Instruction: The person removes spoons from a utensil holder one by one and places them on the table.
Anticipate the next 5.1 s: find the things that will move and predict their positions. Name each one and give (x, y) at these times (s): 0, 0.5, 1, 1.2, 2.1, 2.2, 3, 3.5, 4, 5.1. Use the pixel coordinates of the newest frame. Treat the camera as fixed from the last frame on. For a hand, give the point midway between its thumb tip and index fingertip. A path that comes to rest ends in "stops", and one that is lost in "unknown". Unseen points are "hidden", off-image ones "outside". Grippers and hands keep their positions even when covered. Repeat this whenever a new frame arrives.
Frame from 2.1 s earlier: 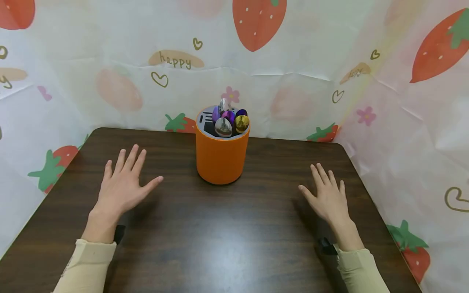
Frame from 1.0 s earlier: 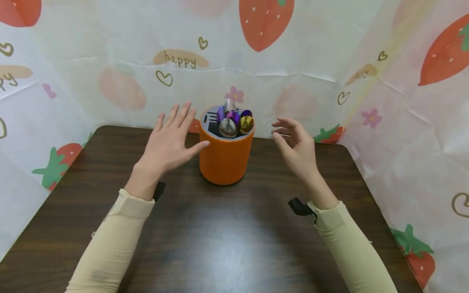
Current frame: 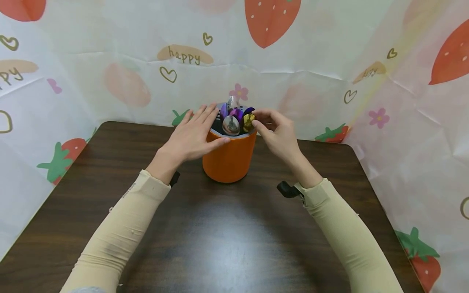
gold spoon: (248, 123) (248, 123) (247, 123) (248, 119) (260, 104) (265, 100) (283, 116) (278, 148) (274, 173) (268, 192)
right hand: (249, 120) (248, 121) (248, 119) (249, 116) (265, 97) (271, 93) (298, 95) (287, 127) (280, 146) (266, 162)

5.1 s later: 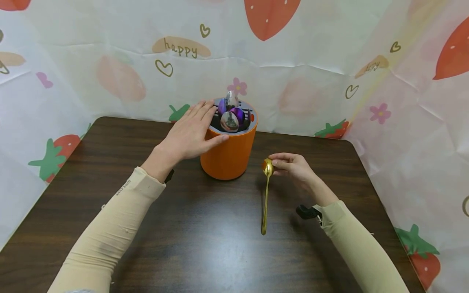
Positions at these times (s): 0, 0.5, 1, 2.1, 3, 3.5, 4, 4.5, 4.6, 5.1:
gold spoon: (267, 190) (263, 194) (262, 197) stops
right hand: (266, 159) (260, 164) (257, 168) (258, 170) (264, 153) (263, 132) (251, 114) (243, 114) stops

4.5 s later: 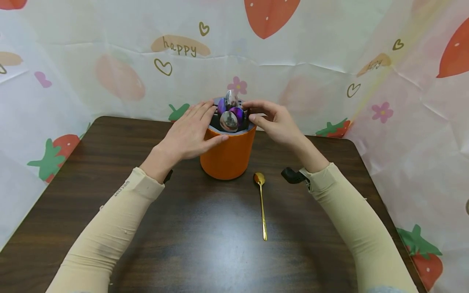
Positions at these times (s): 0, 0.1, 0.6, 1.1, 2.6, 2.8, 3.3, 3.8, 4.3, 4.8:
dark purple spoon: (246, 113) (246, 113) (245, 113) (246, 114) (253, 101) (256, 99) (262, 94) (277, 90) (297, 96) (307, 119)
right hand: (243, 113) (243, 114) (242, 113) (243, 114) (252, 96) (255, 93) (265, 83) (284, 73) (313, 74) (319, 97)

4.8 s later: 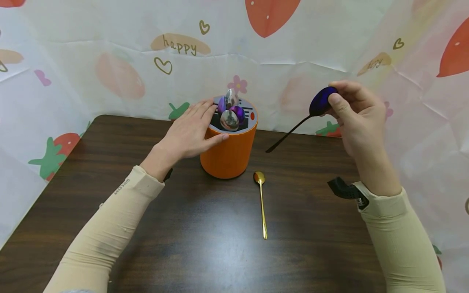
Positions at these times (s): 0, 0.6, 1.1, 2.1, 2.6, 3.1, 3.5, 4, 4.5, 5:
dark purple spoon: (307, 118) (301, 152) (288, 181) (282, 193) (277, 196) stops
right hand: (320, 96) (309, 129) (290, 151) (279, 161) (271, 165) (269, 167) (267, 168) (267, 169) (270, 167) (272, 152)

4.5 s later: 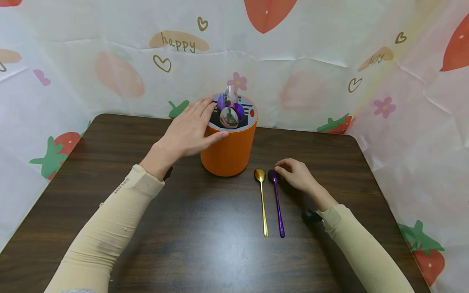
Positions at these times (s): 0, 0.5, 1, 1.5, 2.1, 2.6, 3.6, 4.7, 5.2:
iridescent magenta and blue spoon: (238, 109) (238, 109) (238, 109) (238, 109) (238, 109) (236, 108) (245, 102) (267, 92) (285, 88)
right hand: (270, 165) (272, 149) (267, 125) (247, 111) (234, 110) (233, 110) (245, 100) (271, 85) (295, 77)

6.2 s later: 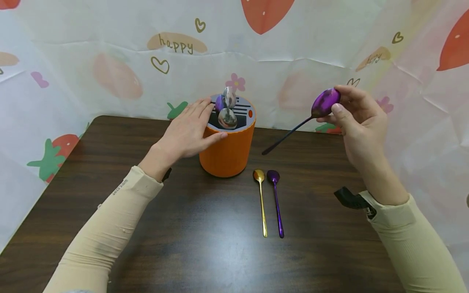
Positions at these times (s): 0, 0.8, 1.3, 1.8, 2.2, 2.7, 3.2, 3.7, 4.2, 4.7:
iridescent magenta and blue spoon: (309, 120) (304, 168) (301, 186) (299, 191) (295, 196) (293, 197) stops
right hand: (323, 101) (308, 142) (296, 156) (291, 161) (288, 166) (284, 168) (284, 169) (285, 171) (288, 164) (290, 137)

